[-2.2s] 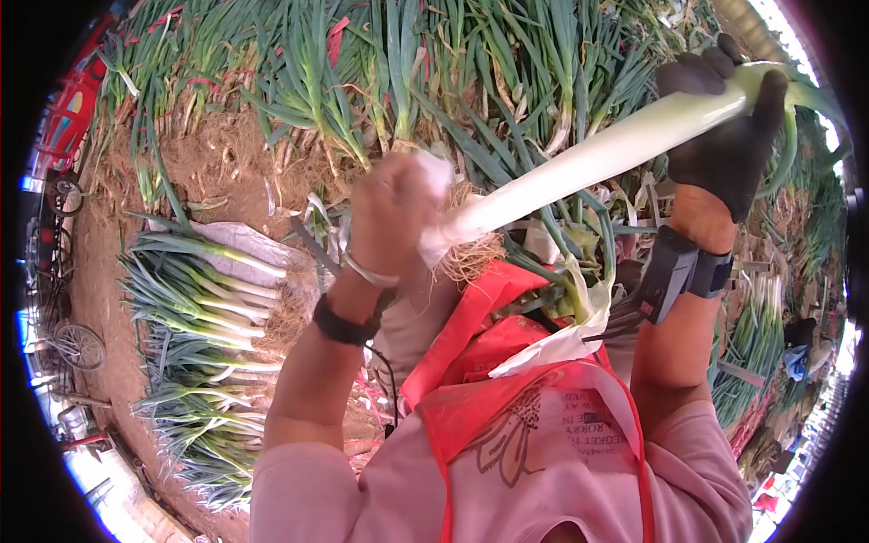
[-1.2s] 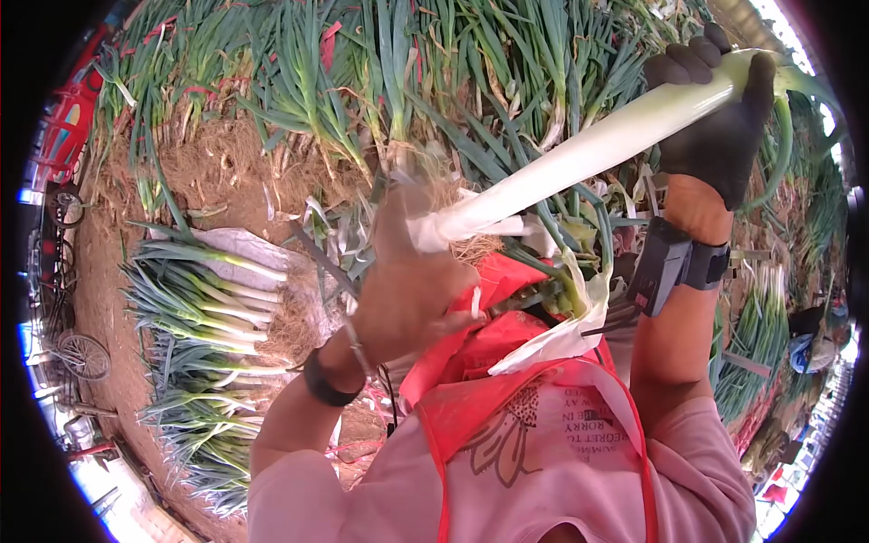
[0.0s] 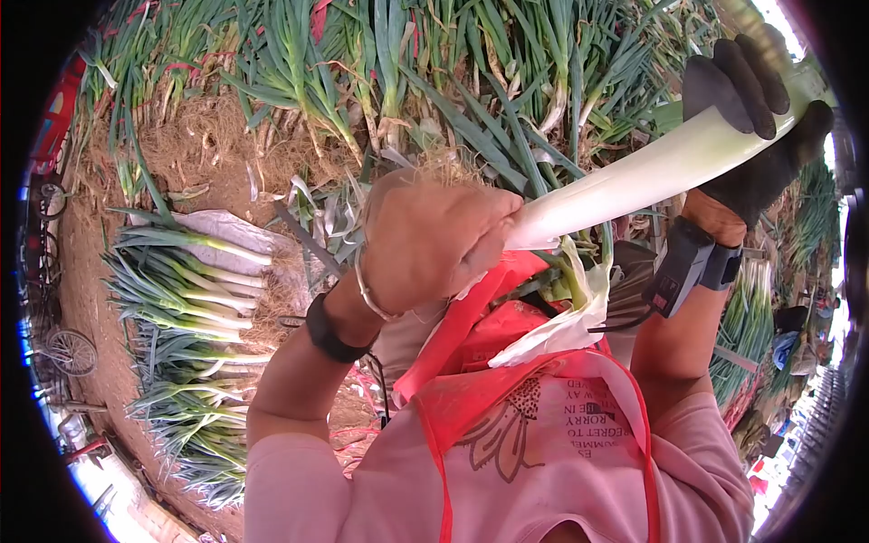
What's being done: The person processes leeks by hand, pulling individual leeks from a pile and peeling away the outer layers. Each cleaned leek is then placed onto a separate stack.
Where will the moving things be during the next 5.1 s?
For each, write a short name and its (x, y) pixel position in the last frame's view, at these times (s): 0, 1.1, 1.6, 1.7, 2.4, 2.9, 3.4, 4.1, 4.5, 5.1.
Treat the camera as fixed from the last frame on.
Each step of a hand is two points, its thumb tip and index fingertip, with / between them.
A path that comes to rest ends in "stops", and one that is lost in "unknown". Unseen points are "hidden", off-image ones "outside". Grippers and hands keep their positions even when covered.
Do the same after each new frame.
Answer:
long white-stalked leek: (682, 156) (685, 159) (689, 177) (693, 180) (688, 150) (686, 155) (684, 157) (685, 218) (723, 183) hidden
left hand: (488, 227)/(506, 206) (494, 233)/(512, 208) (486, 196)/(491, 188) (473, 178)/(475, 175) (443, 241)/(453, 209) (438, 229)/(450, 207) (443, 225)/(457, 206) (466, 228)/(476, 208) (486, 151)/(485, 131) (530, 217)/(565, 130)
right hand: (824, 119)/(781, 103) (827, 130)/(780, 86) unknown

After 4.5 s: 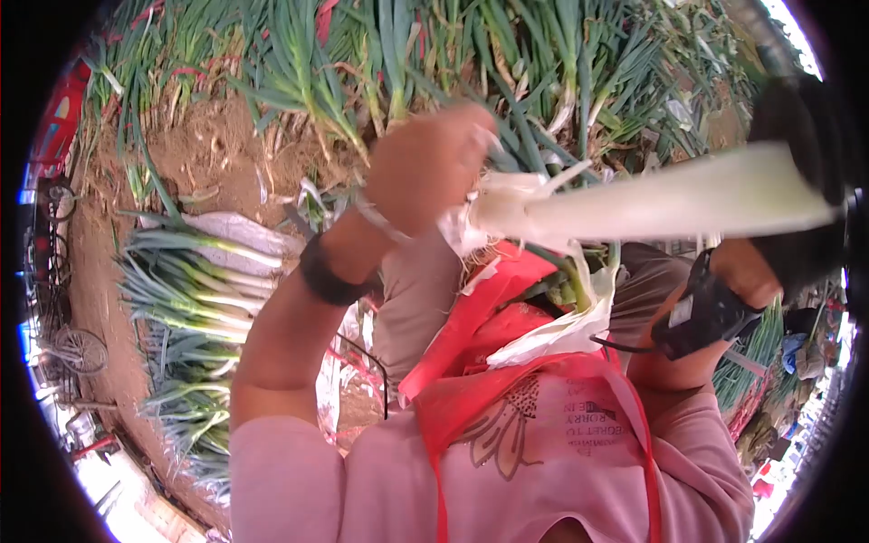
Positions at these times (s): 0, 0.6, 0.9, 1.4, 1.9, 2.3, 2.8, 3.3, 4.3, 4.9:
long white-stalked leek: (726, 193) hidden (808, 179) (745, 184) (726, 162) (758, 163) (728, 179) (714, 178) (712, 156) (696, 149)
left hand: (486, 159)/(485, 138) (514, 240)/(555, 147) (497, 222)/(497, 136) (496, 230)/(481, 199) (473, 268)/(479, 263) (509, 331)/(527, 271) (483, 214)/(491, 189) (474, 202)/(484, 183) (402, 157)/(396, 135) (412, 213)/(426, 191)

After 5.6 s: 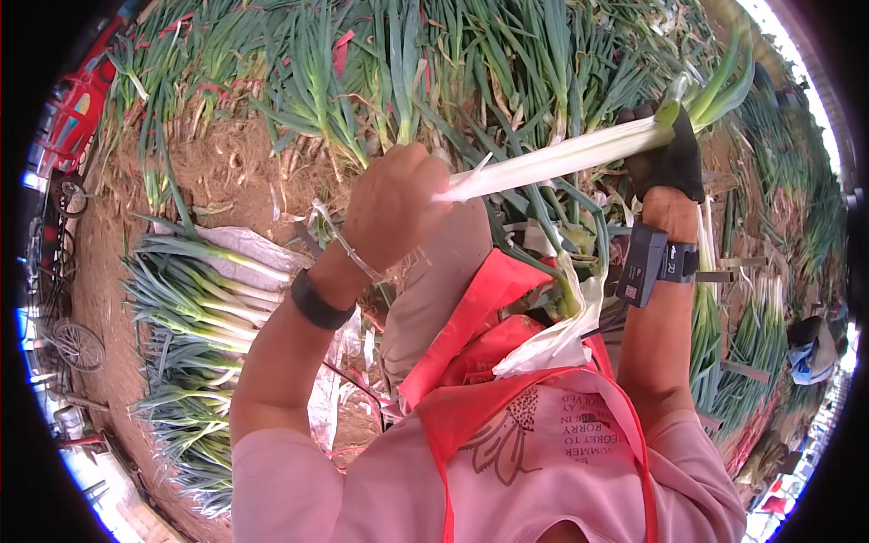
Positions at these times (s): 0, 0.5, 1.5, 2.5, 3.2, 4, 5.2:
long white-stalked leek: (618, 143) (609, 149) (571, 87) outside (542, 8) (520, 20) (651, 147)
left hand: (443, 204)/(436, 185) (369, 182)/(351, 183) outside outside outside outside (251, 38)/(252, 22)
right hand: (670, 99)/(661, 103) (670, 109)/(660, 110) (666, 198)/(653, 183) (641, 254)/(649, 206) (619, 158)/(625, 156) (561, 153)/(585, 66) (698, 195)/(694, 150)

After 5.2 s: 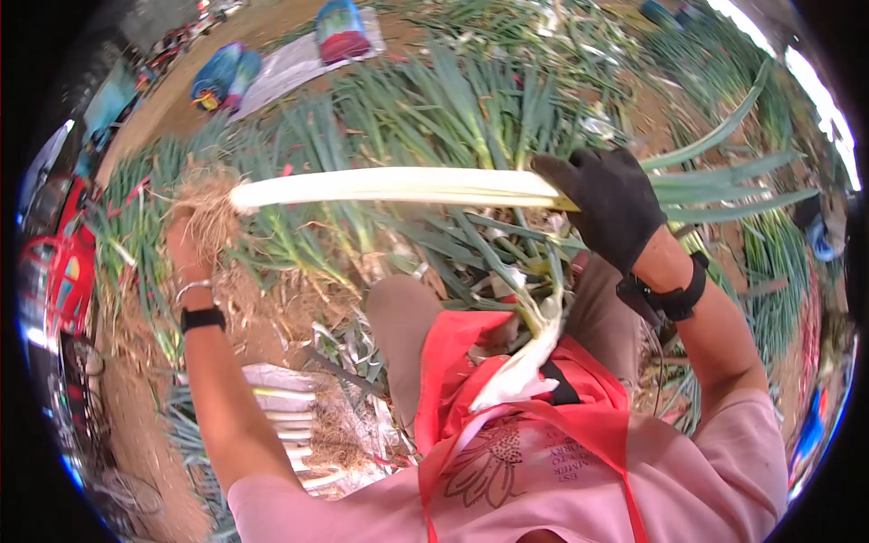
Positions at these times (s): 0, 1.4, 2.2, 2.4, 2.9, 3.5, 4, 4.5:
long white-stalked leek: (509, 189) (616, 192) (628, 187) (634, 189) (629, 177) (709, 200) (711, 174) (702, 184)
leek outer layer with green leaf: hidden (627, 167) (621, 150) (618, 144) (585, 81) (358, 179) (424, 195) (492, 214)
left hand: (207, 218)/(202, 204) (587, 207)/(594, 181) (593, 175)/(586, 168) (590, 163)/(582, 165) (555, 117)/(555, 124) (354, 190)/(363, 193) (583, 241)/(584, 209) (575, 256)/(565, 230)
right hand: (575, 199)/(546, 167) (655, 179)/(625, 169) (684, 169)/(662, 145) (691, 169)/(666, 142) (650, 161)/(641, 147) (758, 184)/(751, 184) (769, 157)/(761, 150) (765, 167)/(756, 157)

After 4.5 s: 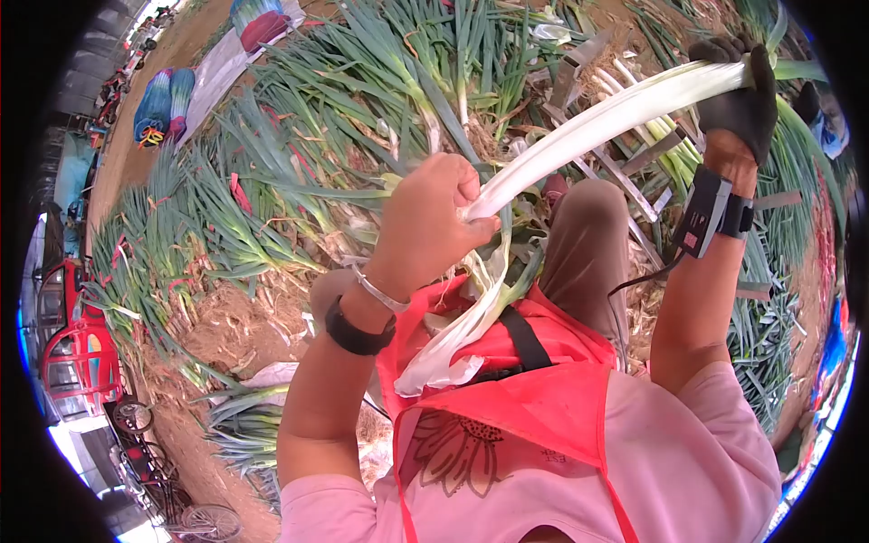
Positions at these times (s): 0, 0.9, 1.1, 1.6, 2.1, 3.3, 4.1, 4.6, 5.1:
long white-stalked leek: (665, 92) (676, 103) (673, 100) (659, 95) (652, 100) (672, 131) (501, 75) (312, 276) outside
left hand: (491, 224)/(466, 197) (488, 204)/(475, 188) (478, 203)/(468, 189) (385, 206)/(369, 171) (443, 219)/(439, 202) (486, 240)/(484, 183) (315, 271)/(316, 245) (367, 488)/(356, 466) outside
right hand: (763, 62)/(747, 47) (766, 79)/(749, 62) (764, 77)/(747, 59) (760, 73)/(741, 53) (766, 73)/(748, 51) (773, 100)/(744, 80) outside (194, 195)/(206, 201) outside/(163, 537)

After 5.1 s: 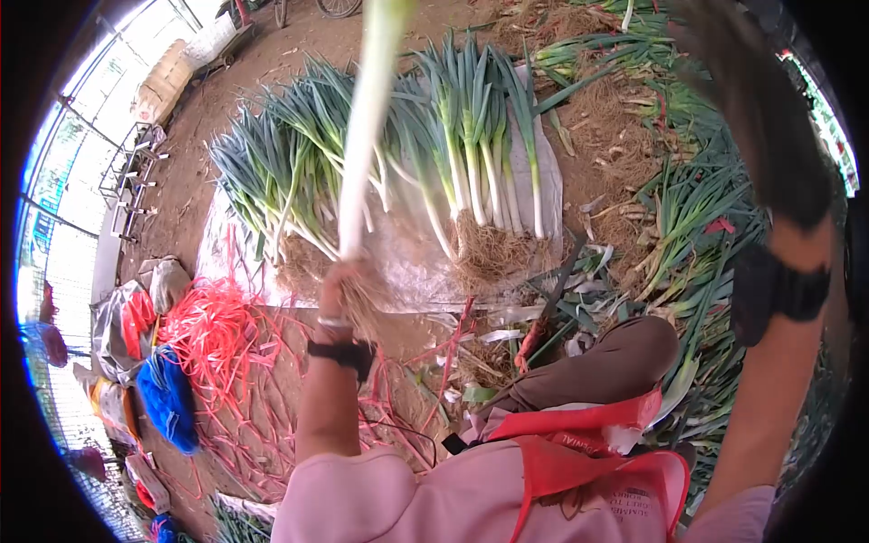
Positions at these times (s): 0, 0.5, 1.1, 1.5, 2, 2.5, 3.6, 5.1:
long white-stalked leek: (372, 88) (438, 167) hidden hidden hidden hidden hidden hidden
leek outer layer with green leaf: (686, 369) (686, 369) (686, 369) (683, 369) (702, 442) (695, 450) stops
thick leek with broad leaves: hidden hidden (711, 303) (711, 303) (711, 303) (706, 315) (777, 361) (833, 363)
left hand: (353, 269)/(370, 253) (484, 290)/(474, 298) (703, 355)/(710, 349) (674, 349)/(670, 344) (680, 314)/(683, 301) (672, 328)/(673, 323) (776, 357)/(773, 349) unknown
right hand: (758, 53)/(725, 31) (760, 462)/(763, 448) (701, 437)/(701, 436) (684, 382)/(690, 381) (696, 442)/(700, 443) (684, 347)/(683, 351) (764, 371)/(758, 365) (738, 445)/(771, 430)

